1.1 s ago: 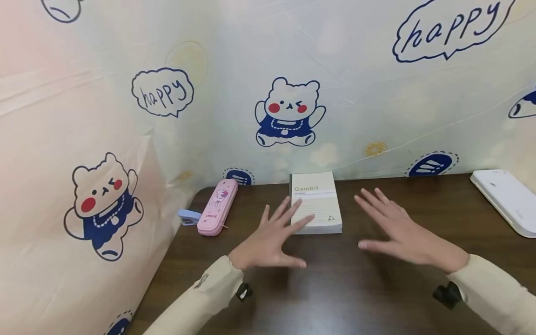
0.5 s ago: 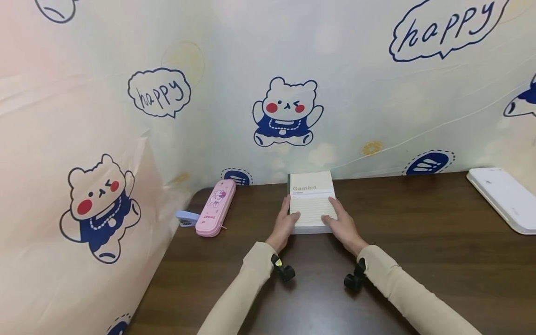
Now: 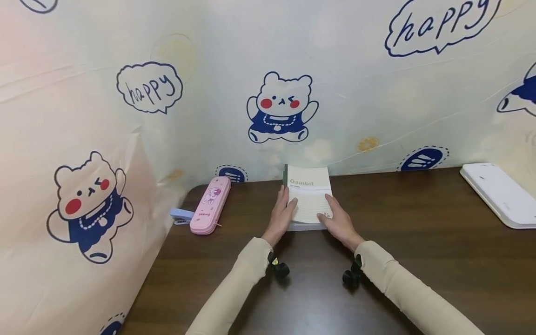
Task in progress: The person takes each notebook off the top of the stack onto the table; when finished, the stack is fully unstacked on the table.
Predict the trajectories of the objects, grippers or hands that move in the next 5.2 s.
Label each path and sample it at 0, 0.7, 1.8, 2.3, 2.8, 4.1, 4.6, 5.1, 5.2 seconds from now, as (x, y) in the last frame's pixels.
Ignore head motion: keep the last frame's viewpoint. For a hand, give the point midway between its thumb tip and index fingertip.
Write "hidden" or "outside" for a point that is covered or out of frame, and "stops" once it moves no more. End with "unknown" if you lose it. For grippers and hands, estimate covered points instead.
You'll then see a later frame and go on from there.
beige Gambit notebook: (307, 194) (299, 192) (258, 204) stops
green Gambit notebook: hidden (307, 224) (307, 224) (306, 196) (309, 196) hidden (345, 204) stops
beige Gambit notebook: hidden hidden hidden hidden (305, 206) (305, 206) (296, 198) stops
left hand: (284, 193) (264, 196) (235, 216) (277, 200) (278, 201) unknown

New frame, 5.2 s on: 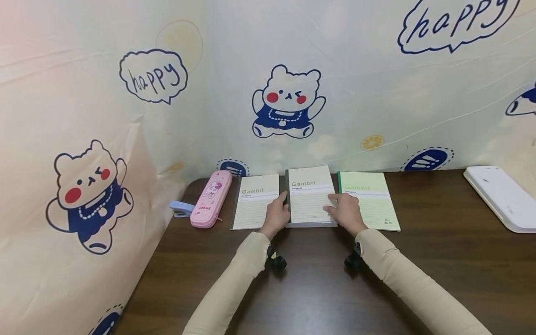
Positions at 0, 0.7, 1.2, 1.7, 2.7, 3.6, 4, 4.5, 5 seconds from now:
beige Gambit notebook: (311, 195) (310, 191) (359, 182) (434, 196) (425, 203) (430, 204) stops
right hand: (320, 201) (318, 193) (368, 190) (445, 204) (421, 206) (316, 208) stops

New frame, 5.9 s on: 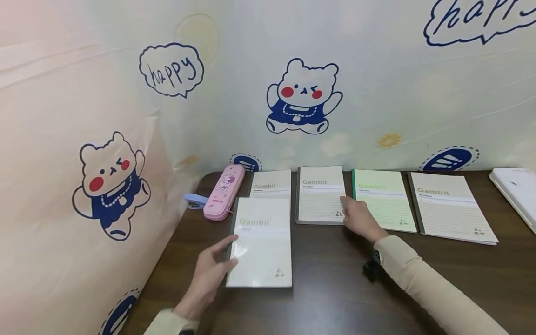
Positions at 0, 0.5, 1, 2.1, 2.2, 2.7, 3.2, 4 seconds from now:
beige Gambit notebook: (260, 241) (255, 270) (256, 270) (268, 283) stops
beige Gambit notebook: (321, 194) (321, 194) (321, 194) (321, 194) (321, 194) (322, 192) (322, 192) (346, 185)
left hand: (230, 247) (225, 276) (229, 279) (298, 197) (298, 197) (299, 197) (296, 196) (294, 198)
right hand: (337, 204) (337, 208) (337, 207) (335, 208) (335, 209) (328, 205) (333, 192) (358, 191)

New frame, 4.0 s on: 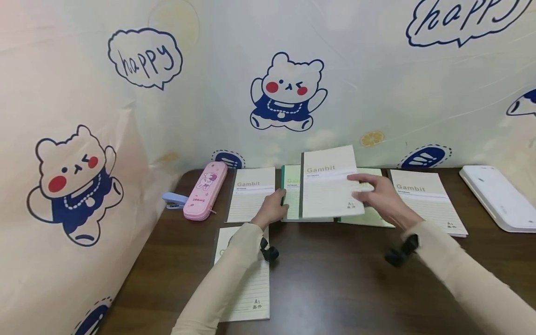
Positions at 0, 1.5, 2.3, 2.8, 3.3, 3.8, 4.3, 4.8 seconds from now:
beige Gambit notebook: (331, 183) (308, 273) stops
green Gambit notebook: (291, 189) (291, 189) (308, 191) (307, 189) (306, 187) (305, 187) (307, 189) (315, 195)
right hand: (342, 189) (319, 197) (311, 199) (315, 193) (315, 187) (315, 185) (320, 185) (324, 189)

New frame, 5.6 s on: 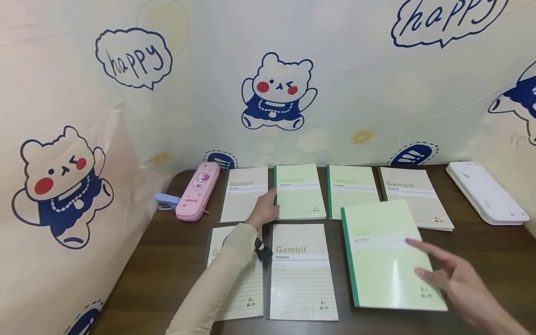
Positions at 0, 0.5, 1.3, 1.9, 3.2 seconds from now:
green Gambit notebook: (390, 255) (374, 276) (373, 283) stops
right hand: (405, 253) (382, 282) (302, 205) (306, 193) unknown

